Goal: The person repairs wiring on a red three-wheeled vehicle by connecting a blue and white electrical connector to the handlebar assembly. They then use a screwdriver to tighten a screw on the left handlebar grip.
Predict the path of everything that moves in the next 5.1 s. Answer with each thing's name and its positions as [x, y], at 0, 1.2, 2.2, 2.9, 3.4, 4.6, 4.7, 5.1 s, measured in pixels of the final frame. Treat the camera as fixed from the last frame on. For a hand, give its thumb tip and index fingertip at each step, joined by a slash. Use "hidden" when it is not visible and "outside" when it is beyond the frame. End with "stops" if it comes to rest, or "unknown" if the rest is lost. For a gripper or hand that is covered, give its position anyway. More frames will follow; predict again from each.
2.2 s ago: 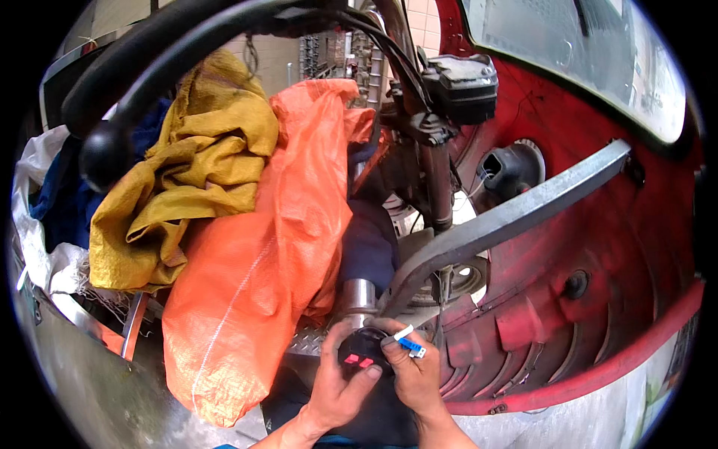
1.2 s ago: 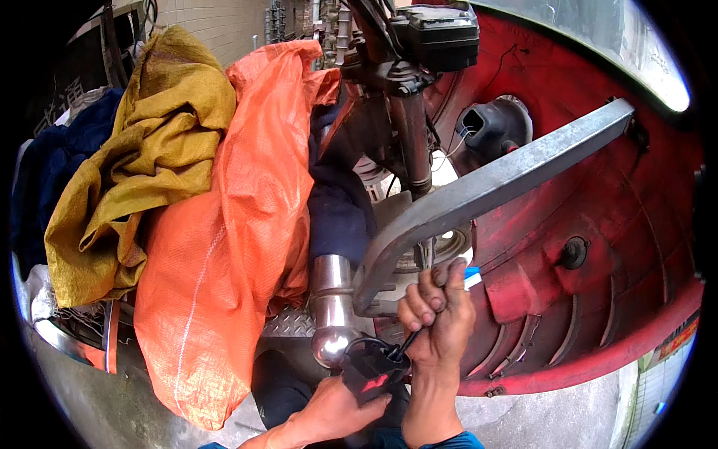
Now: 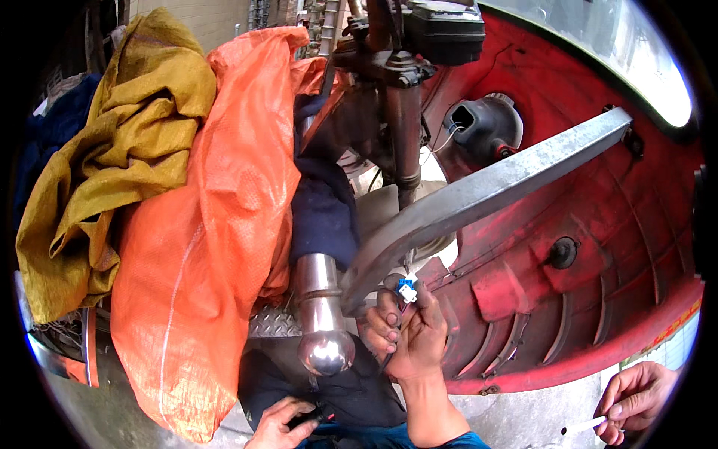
black handlebar switch with cable and blue and white connectors: [406, 290] [354, 305] [348, 303] [341, 297] [334, 303] [396, 292] [408, 281] [418, 273]
left hand: [316, 427]/[313, 409] [358, 325]/[359, 313] [355, 321]/[360, 311] [356, 311]/[352, 298] [351, 319]/[343, 305] [405, 307]/[401, 293] [416, 297]/[413, 284] [424, 289]/[421, 279]
right hand: [425, 282]/[395, 287] [400, 306]/[370, 286] [391, 305]/[378, 296] [451, 216]/[443, 207] [404, 137]/[406, 129] [425, 141]/[420, 130] [425, 141]/[420, 130] [419, 139]/[411, 126]

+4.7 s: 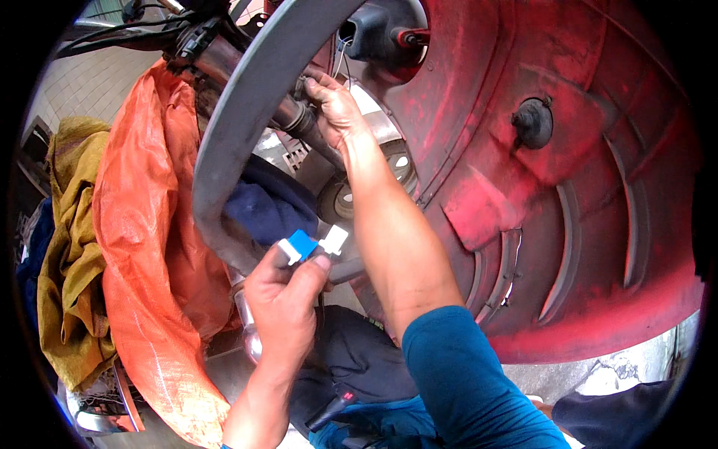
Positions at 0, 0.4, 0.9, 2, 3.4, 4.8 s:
black handlebar switch with cable and blue and white connectors: [304, 245] [309, 232] [311, 164] [273, 160] [275, 168] [284, 172]
black vehicle wiring bundle: [304, 86] [289, 85] [291, 86] [292, 80] [300, 88] [321, 131]
left hand: [320, 261]/[318, 246] [322, 248]/[321, 237] [326, 178]/[328, 177] [292, 170]/[294, 164] [301, 171]/[292, 164] [309, 171]/[299, 159]
right hand: [308, 78]/[298, 70] [293, 80]/[286, 73] [284, 79]/[285, 74] [292, 73]/[287, 73] [294, 75]/[286, 74] [332, 112]/[328, 123]

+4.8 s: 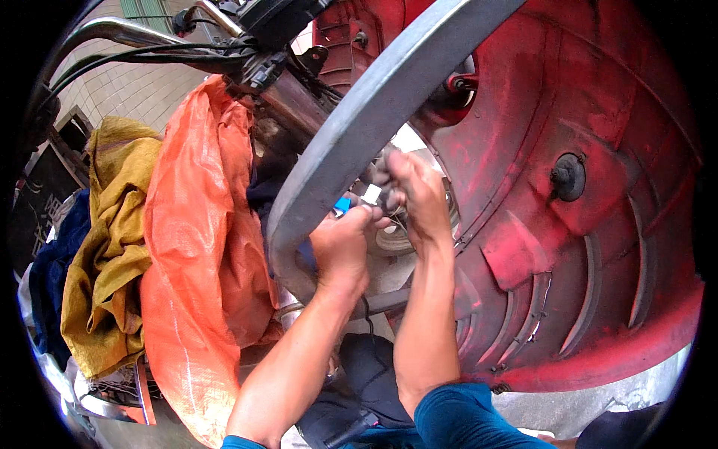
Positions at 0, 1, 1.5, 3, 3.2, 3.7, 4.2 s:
black handlebar switch with cable and blue and white connectors: [342, 207] [341, 207] [324, 205] stops
black vehicle wiring bundle: [379, 172] [372, 177] [359, 124] hidden hidden hidden hidden
left hand: [366, 208]/[357, 196] [369, 206]/[362, 202] [352, 202]/[343, 197] stops
right hand: [391, 156]/[385, 164] [390, 172]/[385, 191] [351, 129]/[348, 119] [343, 124]/[342, 111] [345, 127]/[342, 115] [341, 122]/[340, 112] [345, 118]/[341, 111]

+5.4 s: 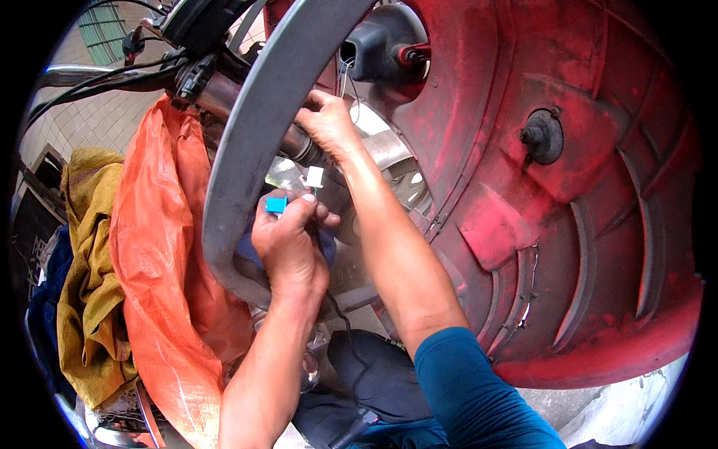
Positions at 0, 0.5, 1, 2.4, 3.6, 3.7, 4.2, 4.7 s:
black vehicle wiring bundle: [306, 104] [305, 108] [304, 112] hidden hidden hidden [292, 106] [296, 109]
right hand: [293, 112]/[292, 102] [299, 104]/[303, 94] [300, 103]/[298, 98] [296, 114]/[295, 104] [287, 103]/[293, 93] [284, 98]/[288, 89] [291, 94]/[288, 93] [293, 94]/[290, 94]

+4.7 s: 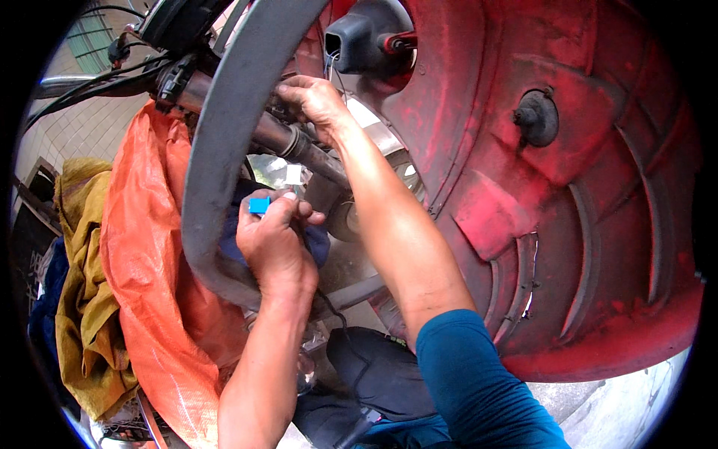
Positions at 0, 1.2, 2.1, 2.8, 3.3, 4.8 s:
black handlebar switch with cable and blue and white connectors: [260, 205] [264, 206] [334, 282] [310, 326] [312, 330] hidden
black vehicle wiring bundle: [282, 106] [300, 98] [300, 94] [310, 80] [307, 61] [272, 93]
left hand: [289, 196]/[278, 194] [294, 194]/[282, 196] [353, 275]/[340, 264] [317, 324]/[306, 310] [313, 330]/[305, 317] [170, 149]/[182, 132]
right hand: [278, 91]/[275, 91] [285, 117]/[276, 97] [320, 83]/[315, 82] [316, 66]/[308, 67] [318, 39]/[310, 43] [270, 125]/[274, 103]

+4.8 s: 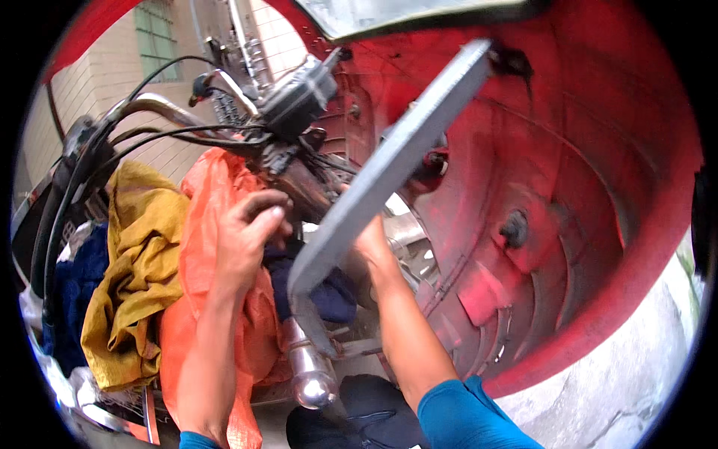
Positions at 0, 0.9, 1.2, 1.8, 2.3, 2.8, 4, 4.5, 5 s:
left hand: [278, 211]/[286, 200] [342, 202]/[348, 186] [334, 205]/[334, 196] [338, 206]/[336, 199] [336, 207]/[331, 203] [337, 206]/[329, 201] [339, 204]/[339, 195] [340, 204]/[338, 195] [345, 206]/[338, 195]
right hand: [335, 205]/[340, 188] [356, 199]/[346, 187] [351, 197]/[342, 189] [352, 200]/[343, 191] [348, 201]/[340, 191] [347, 204]/[338, 198] [354, 197]/[340, 200] [353, 198]/[345, 208] [361, 195]/[347, 202]

